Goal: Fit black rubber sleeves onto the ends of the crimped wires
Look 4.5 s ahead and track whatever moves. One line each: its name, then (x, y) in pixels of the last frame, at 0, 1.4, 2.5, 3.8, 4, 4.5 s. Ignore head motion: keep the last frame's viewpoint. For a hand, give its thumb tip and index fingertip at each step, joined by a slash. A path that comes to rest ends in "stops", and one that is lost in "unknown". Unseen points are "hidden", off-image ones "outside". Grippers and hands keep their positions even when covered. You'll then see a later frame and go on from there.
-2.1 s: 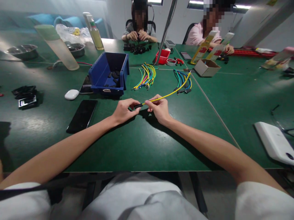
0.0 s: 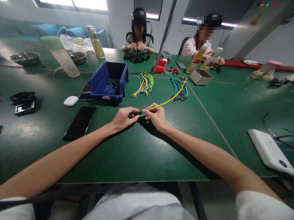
yellow-green crimped wire: (167, 102) (167, 101) (166, 101) (165, 103) (165, 102) (171, 90)
black rubber sleeve: (137, 114) (138, 113) (138, 113) (142, 110) (142, 110) (144, 113)
left hand: (139, 117)/(140, 113) (139, 116)/(141, 112) (142, 115)/(143, 112) (138, 115)/(140, 114) (141, 114)/(141, 114) (145, 117)/(142, 117)
right hand: (142, 110)/(147, 111) (142, 110)/(147, 110) (144, 108)/(147, 109) (145, 106)/(149, 108) (146, 105)/(150, 107) (146, 107)/(149, 103)

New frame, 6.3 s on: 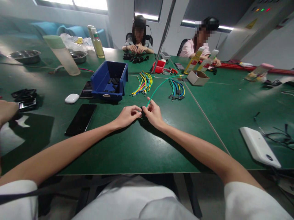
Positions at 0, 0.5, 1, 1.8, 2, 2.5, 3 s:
yellow-green crimped wire: (159, 86) (159, 84) (158, 84) (157, 83) (158, 84) (162, 83) (168, 85)
black rubber sleeve: (142, 112) (143, 113) (143, 112) (143, 112) (143, 112) (149, 104) (158, 98)
left hand: (143, 115)/(142, 113) (141, 113)/(142, 113) (118, 89)/(118, 89) (119, 91)/(115, 95) stops
right hand: (143, 107)/(146, 97) (143, 107)/(146, 98) (143, 108)/(144, 98) (143, 108)/(143, 102) (144, 108)/(143, 102) (150, 100)/(153, 91) (160, 93)/(162, 85)

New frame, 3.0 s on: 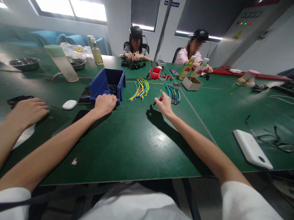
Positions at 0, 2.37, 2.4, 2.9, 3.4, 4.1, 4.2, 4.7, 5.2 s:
yellow-green crimped wire: (164, 91) (186, 87) (186, 87) (187, 89) (186, 91) (182, 92) stops
right hand: (156, 99)/(158, 91) (181, 100)/(182, 98) (181, 100)/(182, 98) (183, 100)/(183, 99) (182, 100)/(184, 100) (183, 103)/(183, 102) (182, 103)/(183, 102) (180, 101)/(183, 102) (180, 99)/(183, 101)

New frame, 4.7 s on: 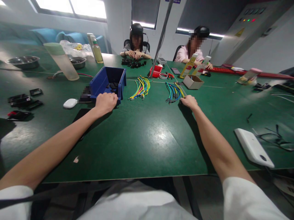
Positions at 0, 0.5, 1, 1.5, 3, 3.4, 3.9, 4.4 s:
black rubber sleeve: hidden hidden (113, 93) (130, 107) (139, 118) stops
left hand: (117, 96)/(114, 99) (116, 95)/(113, 97) (115, 95)/(114, 94) (132, 109)/(131, 110) (139, 121)/(140, 120) stops
right hand: (181, 100)/(184, 101) (181, 98)/(184, 99) (173, 94)/(173, 94) (162, 97)/(162, 98) (145, 89)/(148, 92) (147, 89)/(148, 92) (148, 84)/(148, 86) (144, 83)/(145, 82)

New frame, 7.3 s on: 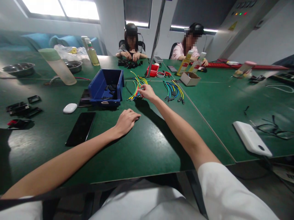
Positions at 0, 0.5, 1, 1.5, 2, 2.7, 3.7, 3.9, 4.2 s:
yellow-green crimped wire: (139, 80) (144, 80) (160, 92) (163, 97) (169, 97) (168, 100) (170, 99) stops
right hand: (138, 91)/(139, 90) (140, 95)/(144, 94) (145, 105)/(149, 105) (147, 108)/(151, 108) (147, 110)/(150, 110) (146, 111)/(149, 111) stops

